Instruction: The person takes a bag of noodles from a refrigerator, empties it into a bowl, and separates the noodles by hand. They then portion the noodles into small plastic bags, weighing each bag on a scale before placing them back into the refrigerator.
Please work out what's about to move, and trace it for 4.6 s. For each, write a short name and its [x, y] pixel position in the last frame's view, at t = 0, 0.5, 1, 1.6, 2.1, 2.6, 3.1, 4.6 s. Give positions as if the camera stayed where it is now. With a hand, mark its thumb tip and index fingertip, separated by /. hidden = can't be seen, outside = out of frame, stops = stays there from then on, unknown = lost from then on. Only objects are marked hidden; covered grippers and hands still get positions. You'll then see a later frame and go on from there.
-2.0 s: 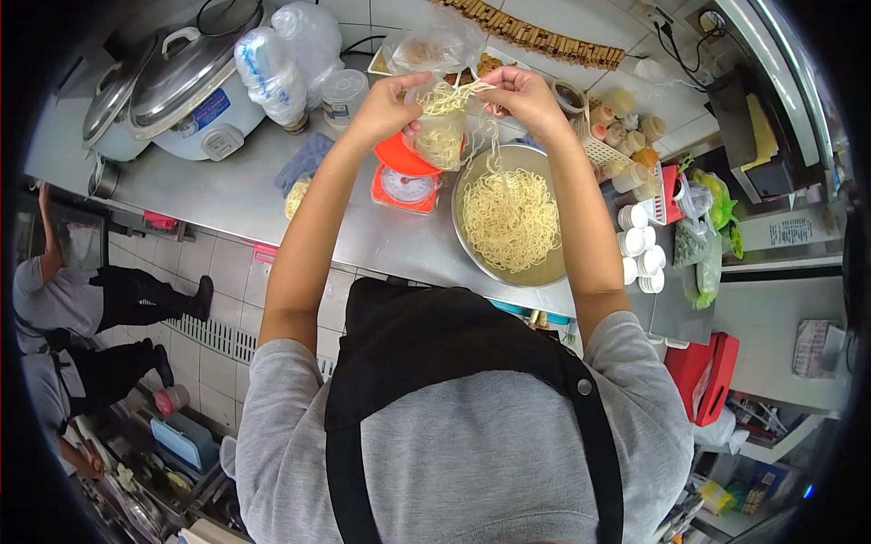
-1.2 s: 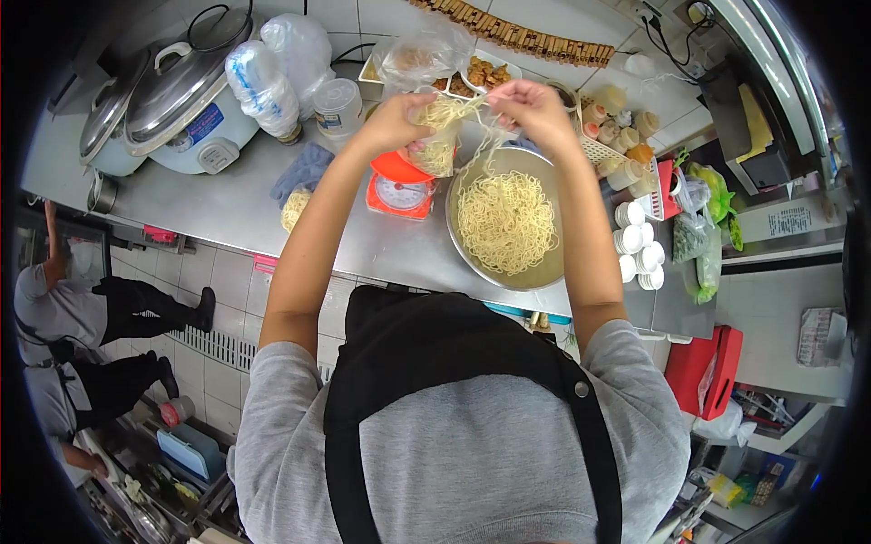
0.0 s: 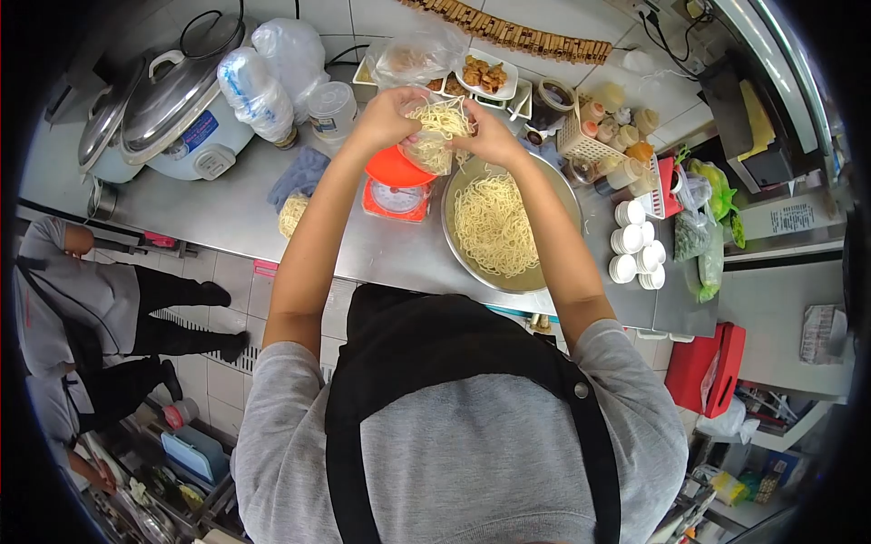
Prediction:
small clear plastic bag of noodles: [430, 141] [429, 140] [426, 143] [425, 139] [441, 137] [507, 199] [488, 209] [498, 192]
left hand: [417, 125]/[426, 98] [436, 124]/[428, 101] [413, 124]/[416, 107] [417, 122]/[420, 105] [455, 109]/[449, 96] [519, 181]/[527, 157] [490, 189]/[510, 170] [505, 174]/[526, 156]
right hand: [448, 147]/[461, 104] [441, 99]/[440, 90] [598, 5]/outside [424, 153]/[443, 101] [461, 93]/[460, 87] [545, 168]/[544, 161] [506, 202]/[510, 195] [568, 222]/[571, 181]

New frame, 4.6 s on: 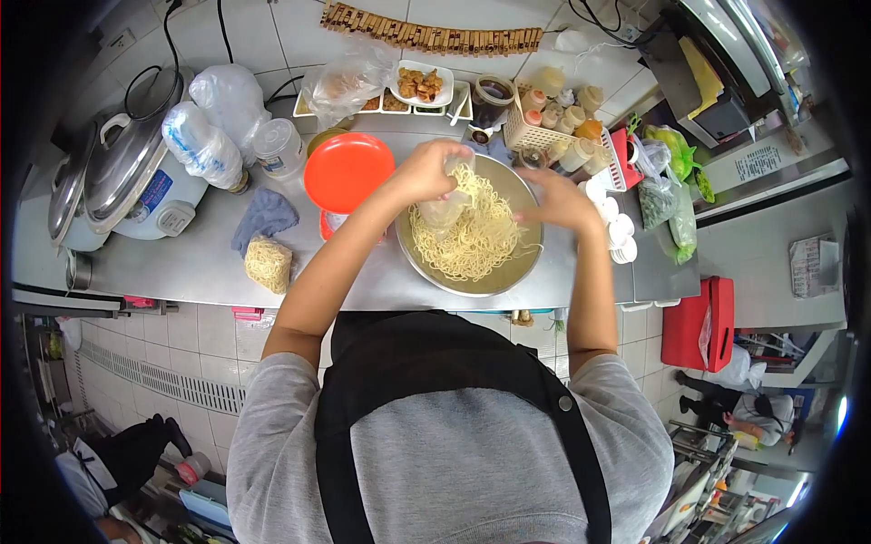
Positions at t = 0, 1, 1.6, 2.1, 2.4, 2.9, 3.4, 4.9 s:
small clear plastic bag of noodles: [444, 201] [351, 172] [352, 174] [349, 170] [350, 173] [353, 181] [342, 175] [339, 268]
left hand: [447, 182]/[466, 160] [330, 153]/[330, 124] [333, 155]/[335, 125] [331, 159]/[329, 127] [332, 163]/[331, 133] [330, 162]/[334, 125] [322, 150]/[321, 120] [300, 264]/[301, 266]
right hand: [520, 217]/[517, 175] [413, 131]/[403, 128] [400, 129]/[393, 122] [346, 123]/[337, 101] [365, 166]/[360, 138] [339, 171]/[334, 170] [343, 147]/[338, 143] [382, 260]/[377, 258]

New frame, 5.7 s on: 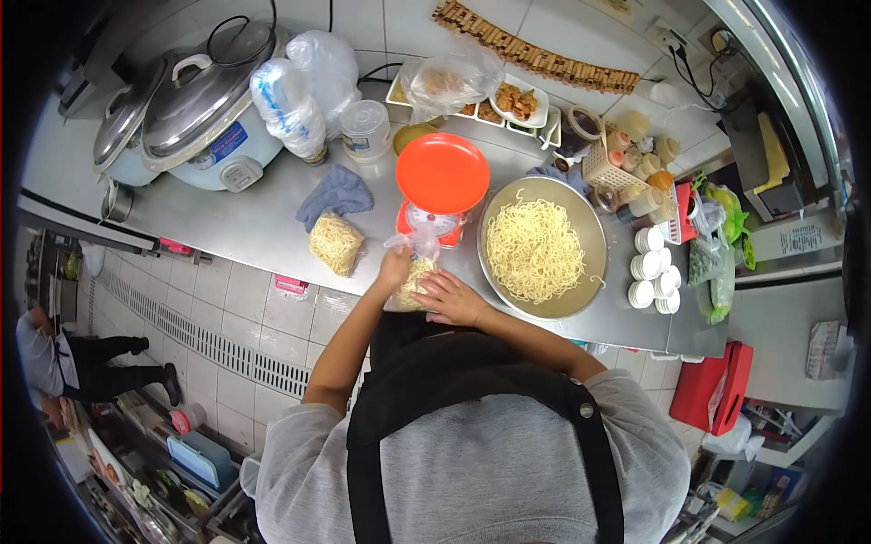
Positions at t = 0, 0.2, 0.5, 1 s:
small clear plastic bag of noodles: [414, 277] [414, 275] [415, 274] [291, 240]
left hand: [409, 242]/[414, 255] [410, 242]/[416, 253] [409, 255]/[418, 255] [270, 242]/[270, 245]
right hand: [429, 312]/[413, 293] [428, 300]/[415, 278] [426, 263]/[428, 260] [399, 269]/[408, 262]

